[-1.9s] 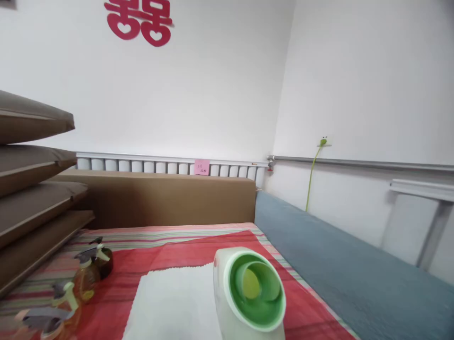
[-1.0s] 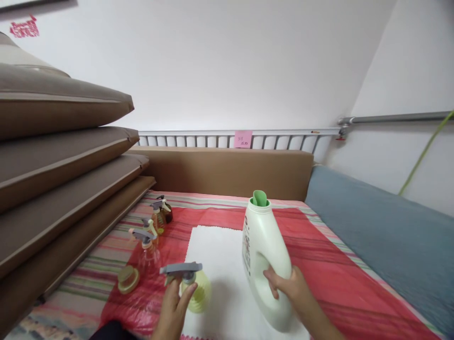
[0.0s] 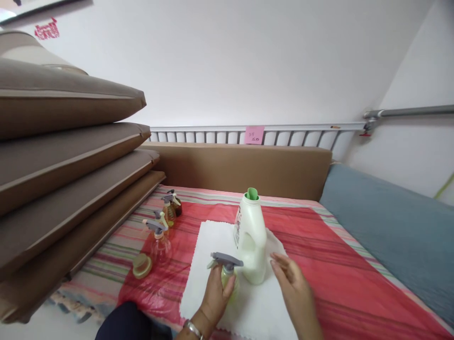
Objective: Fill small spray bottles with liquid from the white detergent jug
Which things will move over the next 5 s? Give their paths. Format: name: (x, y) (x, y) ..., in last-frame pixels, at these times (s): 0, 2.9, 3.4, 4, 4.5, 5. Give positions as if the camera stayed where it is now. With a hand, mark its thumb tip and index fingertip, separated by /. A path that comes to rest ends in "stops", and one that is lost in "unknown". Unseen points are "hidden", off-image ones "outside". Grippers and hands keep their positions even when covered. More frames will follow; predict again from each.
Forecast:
grey and green trigger spray head: (227, 262) hidden hidden (236, 267) (235, 266) (232, 268)

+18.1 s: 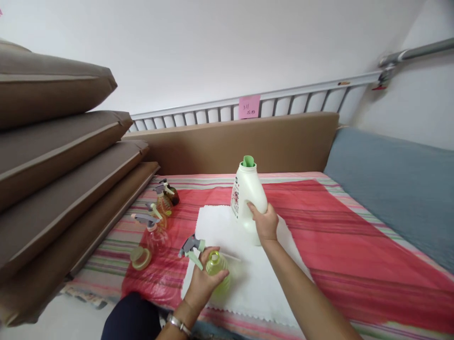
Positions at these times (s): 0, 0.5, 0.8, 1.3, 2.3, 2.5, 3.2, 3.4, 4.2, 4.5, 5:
white detergent jug: (249, 203) (243, 203) (237, 206) stops
grey and green trigger spray head: (192, 248) (194, 249) (200, 249) (208, 236) (223, 255) (221, 261) (222, 253) (222, 250) (226, 251) (227, 250) (217, 258)
left hand: (222, 271)/(217, 250) (225, 274)/(220, 252) (231, 278)/(225, 254) (231, 282)/(226, 255) (232, 278)/(225, 254) (234, 278)/(226, 252) (232, 274)/(231, 261) (231, 273)/(227, 255) (231, 272)/(226, 255) (228, 273)/(225, 257) (231, 277)/(224, 256)
right hand: (248, 202)/(258, 208) (246, 212)/(254, 208) (230, 247)/(227, 234) (213, 240)/(210, 230) (219, 260)/(221, 245) (218, 264)/(220, 249) (217, 263)/(218, 250) (218, 264)/(220, 253) (219, 262)/(221, 248) (218, 263)/(222, 249) (226, 260)/(218, 247)

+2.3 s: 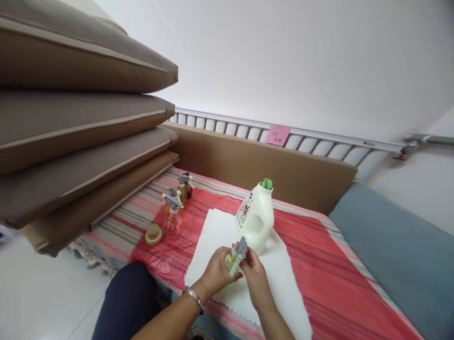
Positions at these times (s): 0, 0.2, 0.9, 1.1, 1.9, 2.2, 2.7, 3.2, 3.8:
left hand: (241, 275)/(238, 253) (243, 276)/(238, 252) (244, 271)/(244, 260) (240, 270)/(239, 255) (241, 270)/(238, 254) (237, 270)/(238, 255) (240, 274)/(236, 254) stops
right hand: (237, 255)/(238, 244) (236, 258)/(237, 247) (234, 257)/(233, 247) (233, 259)/(234, 251) (235, 258)/(235, 247) (232, 258)/(234, 248) (245, 256)/(238, 243) (250, 240)/(234, 232) (240, 251)/(234, 240)

